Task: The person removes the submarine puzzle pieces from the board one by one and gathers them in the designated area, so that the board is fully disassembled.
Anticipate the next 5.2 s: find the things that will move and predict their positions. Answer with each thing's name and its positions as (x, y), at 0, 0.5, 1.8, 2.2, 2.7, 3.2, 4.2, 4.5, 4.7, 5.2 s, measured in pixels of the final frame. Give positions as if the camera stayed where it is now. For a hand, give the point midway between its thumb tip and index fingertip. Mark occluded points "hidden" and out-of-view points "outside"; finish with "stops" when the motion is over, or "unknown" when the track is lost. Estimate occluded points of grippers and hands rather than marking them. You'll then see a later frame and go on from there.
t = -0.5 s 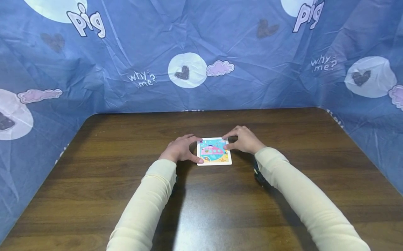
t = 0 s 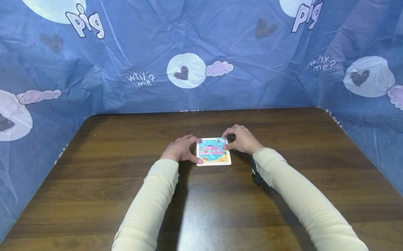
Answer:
light blue corner puzzle piece: (221, 142) (222, 141) (246, 139) (244, 139) (248, 139) stops
right hand: (220, 142) (221, 142) (243, 138) (242, 138) (245, 138) (247, 135) (223, 147) (220, 150) stops

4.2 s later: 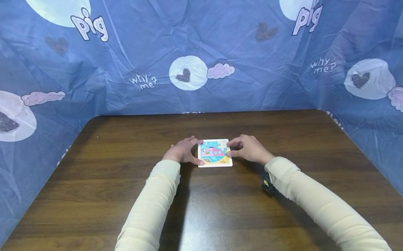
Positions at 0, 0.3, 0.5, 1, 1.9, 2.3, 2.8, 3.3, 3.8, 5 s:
pink and blue submarine tail puzzle piece: (223, 152) (223, 152) (223, 152) (222, 152) (221, 153) (221, 152) (222, 152) (222, 153) (224, 150) (233, 144)
right hand: (224, 149) (221, 152) (221, 151) (220, 152) (220, 152) (220, 151) (222, 151) (221, 154) (225, 153) (231, 144)

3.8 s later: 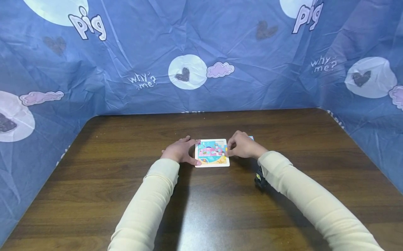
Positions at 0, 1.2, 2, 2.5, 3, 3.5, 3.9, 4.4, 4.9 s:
pink and blue submarine tail puzzle piece: (224, 149) (232, 144) (257, 138) (263, 138) stops
right hand: (225, 153) (231, 143) (254, 137) (261, 137) stops

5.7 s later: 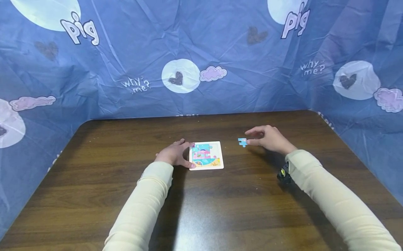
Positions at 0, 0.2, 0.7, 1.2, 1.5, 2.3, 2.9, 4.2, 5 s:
yellow corner puzzle piece: (215, 162) (215, 162) (215, 162) (215, 162) (215, 162) (216, 161) (217, 161) (219, 158) (235, 147)
right hand: (243, 138) (237, 141) (222, 148) (214, 155) (213, 159) (213, 160) (215, 161) (218, 158) (234, 147)

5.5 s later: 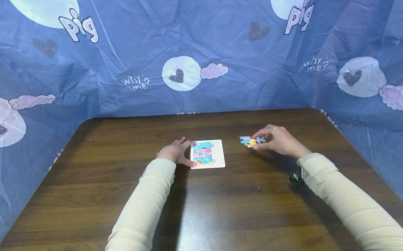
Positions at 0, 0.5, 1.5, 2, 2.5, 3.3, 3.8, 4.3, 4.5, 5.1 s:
yellow corner puzzle piece: (251, 142) (265, 139) (273, 140) stops
right hand: (249, 143) (262, 139) (269, 139) (269, 140) (262, 137) (223, 146) (213, 149) (209, 147) stops

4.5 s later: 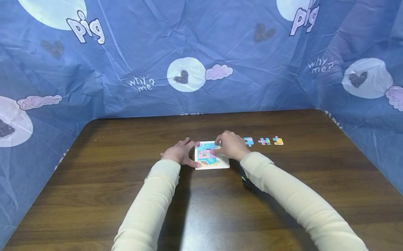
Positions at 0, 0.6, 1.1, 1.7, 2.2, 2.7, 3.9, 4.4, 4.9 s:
blue edge puzzle piece with periscope: (210, 146) (211, 146) (210, 145) (211, 145) (211, 146) (212, 145) (213, 143) (214, 143) (220, 141)
right hand: (212, 148) (212, 148) (211, 147) (210, 145) (209, 145) (210, 146) (212, 144) (212, 144) (218, 142)

